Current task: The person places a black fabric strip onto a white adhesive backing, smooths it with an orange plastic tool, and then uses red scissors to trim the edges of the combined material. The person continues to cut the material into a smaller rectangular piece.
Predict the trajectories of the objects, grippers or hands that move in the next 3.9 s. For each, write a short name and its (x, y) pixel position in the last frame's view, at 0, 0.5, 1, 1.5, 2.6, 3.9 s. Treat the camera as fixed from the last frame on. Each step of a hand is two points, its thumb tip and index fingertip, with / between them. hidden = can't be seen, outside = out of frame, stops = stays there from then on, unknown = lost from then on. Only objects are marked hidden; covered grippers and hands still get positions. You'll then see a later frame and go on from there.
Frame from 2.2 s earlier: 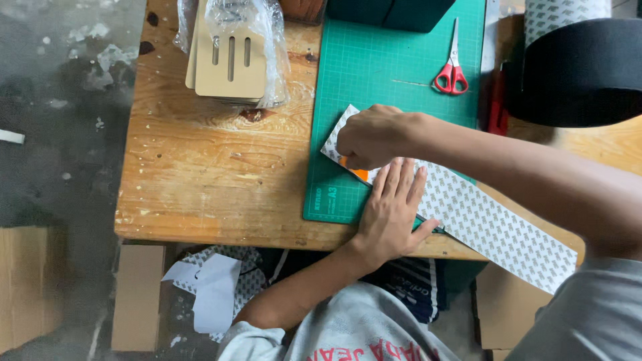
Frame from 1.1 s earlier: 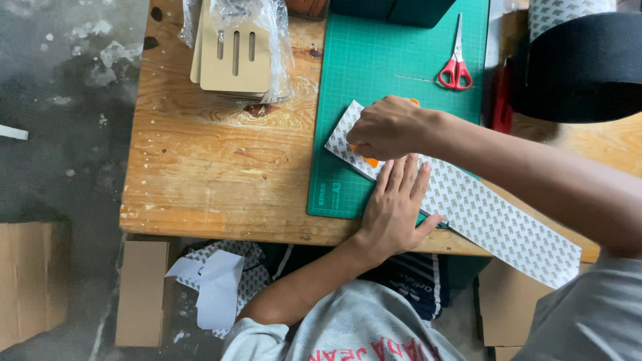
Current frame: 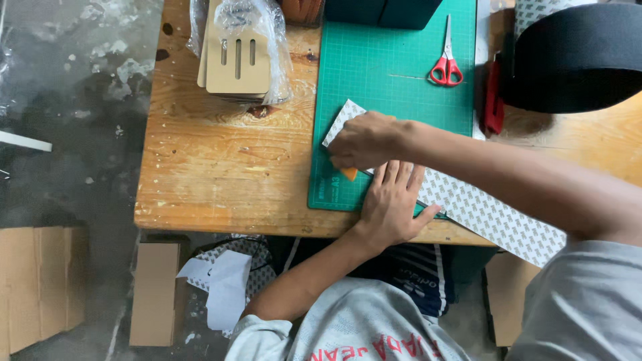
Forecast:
black fabric strip with white patterned adhesive backing: (441, 191) (426, 190) (414, 166) (407, 144) (449, 186) (414, 181)
orange plastic scraper: (349, 171) (390, 180) (436, 190) (375, 166) (449, 213) (312, 90)
left hand: (437, 209)/(423, 159) (438, 206)/(422, 159) (423, 215)/(414, 194) (350, 175)/(335, 144) (360, 176)/(338, 141) (445, 235)/(437, 213)
right hand: (333, 163)/(350, 157) (406, 144)/(387, 134) (440, 195)/(428, 179) (381, 173)/(380, 175) (462, 224)/(449, 215) (319, 94)/(312, 84)

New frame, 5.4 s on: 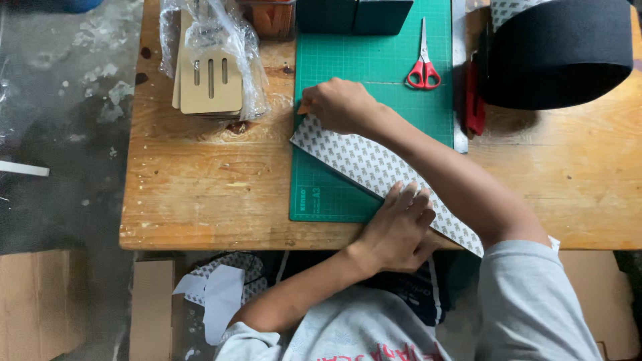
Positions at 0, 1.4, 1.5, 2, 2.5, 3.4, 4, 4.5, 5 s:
black fabric strip with white patterned adhesive backing: (391, 175) (422, 156) (425, 154) (454, 168) (448, 178) (406, 161) (427, 205) (431, 231) (416, 160)
orange plastic scraper: (304, 107) (297, 122) (292, 117) (330, 143) (371, 145) (433, 150) (421, 107) stops
red-handled scissors: (423, 62) (423, 62) (423, 62) (423, 62) (423, 62) (423, 62) (423, 62) (416, 71) (520, 98)
left hand: (437, 244)/(430, 208) (460, 263)/(443, 216) (455, 259)/(445, 209) (406, 209)/(382, 167) (400, 214)/(381, 178) (409, 214)/(403, 174) (394, 266)/(414, 210) (402, 257)/(413, 227) (410, 150)/(400, 145)
right hand: (311, 110)/(307, 109) (317, 121)/(312, 120) (306, 115)/(307, 113) (338, 137)/(335, 133) (333, 119)/(329, 122) (425, 152)/(426, 153) (397, 98)/(403, 95) (429, 81)/(435, 81) (504, 139)/(511, 122)

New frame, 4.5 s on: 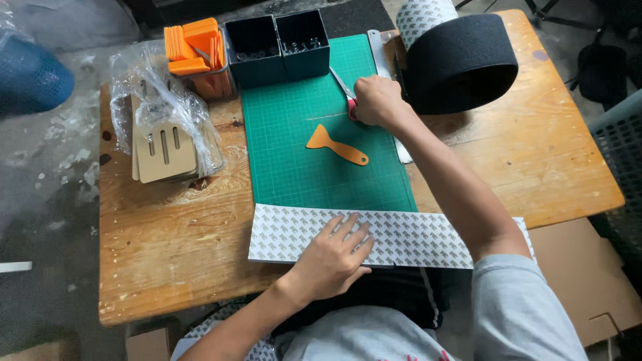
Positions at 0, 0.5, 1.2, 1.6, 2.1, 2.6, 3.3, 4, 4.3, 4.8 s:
black fabric strip with white patterned adhesive backing: (389, 239) (358, 178) (368, 159) (351, 151) (330, 166) (344, 190) (336, 180) (336, 177) (339, 179) (336, 167)
red-handled scissors: (349, 98) (420, 108) (402, 93) (404, 86) (435, 190) (435, 187) (407, 162) (384, 233) stops
left hand: (369, 270)/(371, 239) (349, 170)/(341, 167) (371, 180)/(355, 172) (373, 181)/(388, 208) (360, 187)/(367, 215) (392, 221)/(394, 253) (336, 168)/(337, 143) (335, 164)/(334, 149) (336, 164)/(336, 148) (360, 181)/(348, 150)
right hand: (362, 105)/(368, 103) (417, 145)/(419, 129) (376, 130)/(387, 114) (380, 120)/(386, 104) (394, 202)/(412, 195) (395, 187)/(411, 173) (384, 193)/(389, 163) (371, 263)/(384, 236) (370, 262)/(383, 241) (374, 258)/(384, 234)

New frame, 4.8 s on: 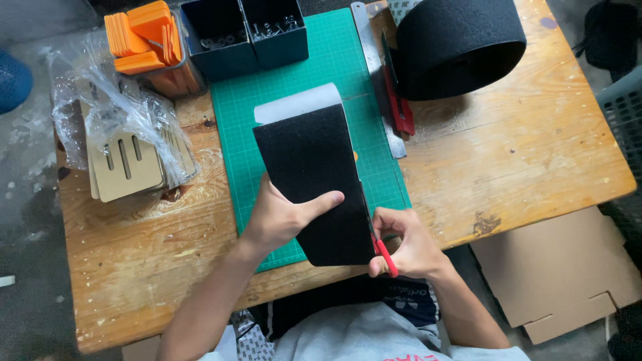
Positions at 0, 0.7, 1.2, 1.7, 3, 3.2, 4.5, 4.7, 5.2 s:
black fabric strip with white patterned adhesive backing: (316, 178) (317, 181) (320, 180) (318, 180) (325, 185) (320, 183) (326, 184) stops
red-handled scissors: (376, 239) (373, 234) (374, 232) (373, 225) (380, 212) (375, 224) (377, 222) (377, 219) (378, 216)
left hand: (344, 195)/(329, 157) (343, 194)/(334, 162) (342, 196)/(334, 165) (341, 199)/(334, 168) (351, 205)/(338, 166) (347, 203)/(336, 164) (350, 206)/(343, 174) (350, 206)/(344, 177) (352, 209)/(347, 179)
right hand: (365, 274)/(376, 242) (364, 272)/(372, 242) (362, 265)/(373, 238) (360, 256)/(370, 232) (367, 245)/(377, 221) (362, 258)/(372, 228) (359, 249)/(372, 229) stops

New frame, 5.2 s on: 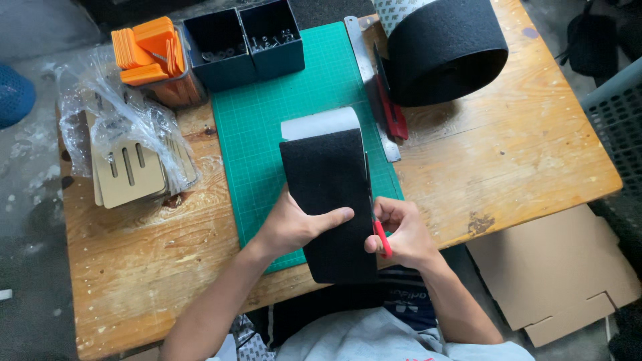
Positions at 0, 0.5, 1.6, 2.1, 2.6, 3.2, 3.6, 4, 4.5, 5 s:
black fabric strip with white patterned adhesive backing: (328, 189) (330, 192) (333, 191) (332, 192) (335, 194) (338, 196) (339, 197) (340, 198) (339, 195) (327, 207)
red-handled scissors: (376, 218) (377, 213) (377, 204) (378, 199) (379, 193) (383, 190) (384, 188) (386, 185) (395, 185) (384, 232)
left hand: (351, 209)/(346, 181) (354, 214)/(347, 182) (354, 220)/(346, 177) (354, 219)/(349, 180) (357, 223)/(352, 176) (358, 225)/(351, 178) (359, 229)/(353, 180) (359, 230)/(355, 183) (337, 209)/(343, 179) (324, 190)/(308, 190)
right hand: (361, 246)/(373, 228) (360, 240)/(371, 223) (362, 233)/(375, 215) (362, 227)/(376, 208) (364, 220)/(376, 204) (367, 215)/(377, 200) (367, 211)/(375, 198) (368, 210)/(377, 195) (383, 222)/(389, 206) (386, 280)/(390, 245)

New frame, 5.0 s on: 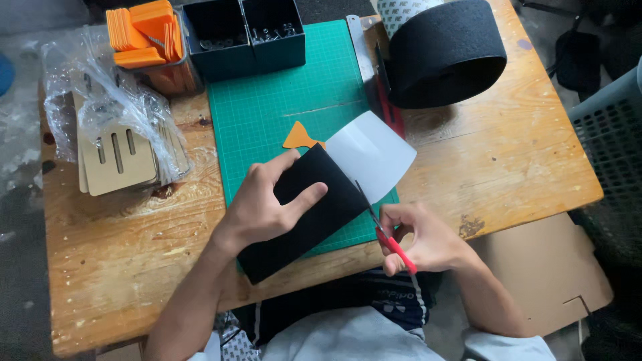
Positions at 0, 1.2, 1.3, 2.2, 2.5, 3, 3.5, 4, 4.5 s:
black fabric strip with white patterned adhesive backing: (326, 201) (317, 201) (316, 201) (316, 208) (314, 209) (313, 213) stops
red-handled scissors: (380, 229) (371, 244) (369, 242) (369, 243) (367, 240) (368, 241) (368, 239) (367, 237) (366, 234)
left hand: (324, 183)/(307, 182) (316, 190)/(291, 192) (314, 191)/(290, 193) (319, 197)/(295, 202) (320, 199)/(295, 204) (323, 198)/(305, 205) (322, 201)/(312, 207) stops
right hand: (381, 276)/(384, 242) (368, 286)/(367, 251) (367, 286)/(368, 252) (368, 285)/(372, 258) (365, 283)/(372, 256) (368, 283)/(373, 253) (368, 282)/(373, 256) (369, 277)/(372, 255) (361, 274)/(368, 254)

